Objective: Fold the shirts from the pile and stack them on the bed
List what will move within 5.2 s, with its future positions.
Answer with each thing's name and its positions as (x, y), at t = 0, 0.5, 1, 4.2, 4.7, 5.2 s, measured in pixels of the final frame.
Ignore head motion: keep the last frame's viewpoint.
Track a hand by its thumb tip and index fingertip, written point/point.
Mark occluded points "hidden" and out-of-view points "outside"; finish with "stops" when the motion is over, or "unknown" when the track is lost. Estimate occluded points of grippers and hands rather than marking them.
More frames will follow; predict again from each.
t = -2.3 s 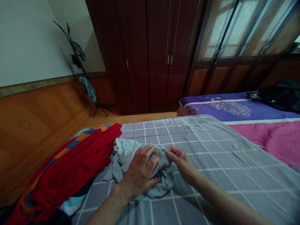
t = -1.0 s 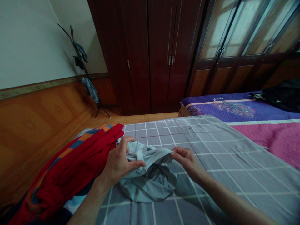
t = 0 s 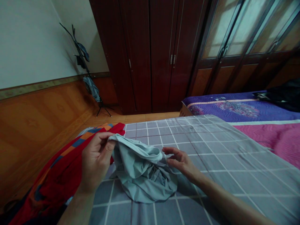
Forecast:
light grey T-shirt: (143, 169) (128, 179) (115, 186) (158, 163) (160, 172) (161, 181)
left hand: (116, 138)/(116, 137) (89, 162)/(94, 167) (63, 149)/(59, 152) (95, 193)/(112, 185) unknown
right hand: (166, 160)/(163, 150) (157, 179)/(152, 159) (183, 149)/(180, 153) (231, 178)/(222, 172) unknown

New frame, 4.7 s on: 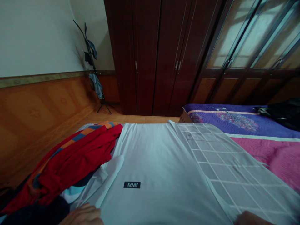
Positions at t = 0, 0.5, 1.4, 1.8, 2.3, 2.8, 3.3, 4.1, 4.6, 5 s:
light grey T-shirt: (154, 175) (154, 184) (155, 180) (156, 180) (154, 171) (153, 162) (155, 158) (157, 157) (161, 159) (162, 158)

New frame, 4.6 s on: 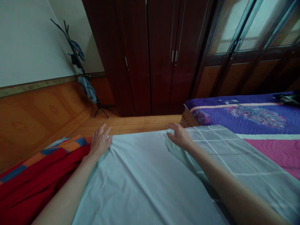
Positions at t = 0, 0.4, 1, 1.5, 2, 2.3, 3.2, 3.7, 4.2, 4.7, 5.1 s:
light grey T-shirt: (148, 191) (150, 188) (145, 192) (142, 212) outside (127, 221) (127, 218) (130, 216) (126, 219) (127, 214) (126, 213)
left hand: (112, 136)/(112, 128) (130, 144)/(129, 134) (112, 185)/(114, 163) (104, 182)/(103, 163) (108, 217)/(113, 183) outside unknown
right hand: (168, 135)/(165, 127) (163, 140)/(165, 130) (164, 139)/(166, 129) (170, 142)/(172, 132) unknown

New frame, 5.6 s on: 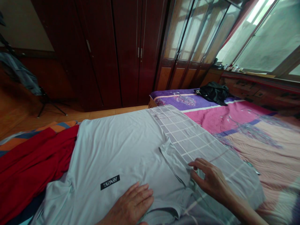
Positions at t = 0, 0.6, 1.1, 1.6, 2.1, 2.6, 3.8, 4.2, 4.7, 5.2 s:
light grey T-shirt: (123, 159) (124, 160) (124, 160) (124, 159) (123, 160) (123, 161) (127, 165) (130, 160) (131, 155) (132, 155)
left hand: outside/(153, 200) outside/(153, 200) outside/(153, 200) outside/(153, 200) outside/(153, 201) (146, 224)/(153, 201) (120, 204)/(128, 179) (41, 196)/(51, 193) (51, 194)/(45, 199) unknown
right hand: (193, 171)/(188, 169) (172, 138)/(168, 139) (165, 133)/(163, 133) (175, 140)/(172, 136) (192, 173)/(186, 172) (168, 161)/(169, 157) (162, 166)/(158, 148) (136, 208)/(121, 188) (134, 216)/(119, 199) (134, 216)/(118, 199)

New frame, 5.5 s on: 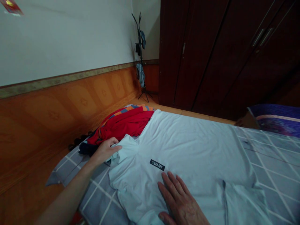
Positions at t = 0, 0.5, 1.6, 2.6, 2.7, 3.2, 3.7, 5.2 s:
light grey T-shirt: (185, 164) (187, 166) (187, 167) (187, 166) (187, 166) (187, 166) (187, 166) (181, 172)
left hand: (122, 145)/(119, 145) (141, 185)/(151, 170) (144, 145)/(148, 147) (143, 140)/(144, 139) (142, 140)/(140, 142) (135, 143)/(133, 145) (121, 169)/(118, 171) (115, 195)/(138, 193)
right hand: (163, 213)/(158, 185) (165, 212)/(157, 186) (165, 211)/(157, 186) (166, 210)/(158, 186) (165, 210)/(158, 186) (165, 211)/(159, 186) (166, 209)/(159, 186) outside

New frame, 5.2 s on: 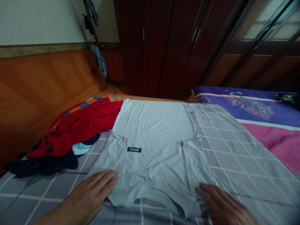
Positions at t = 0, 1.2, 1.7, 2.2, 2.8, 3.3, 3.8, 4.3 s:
light grey T-shirt: (155, 147) hidden hidden (159, 141) (156, 134) stops

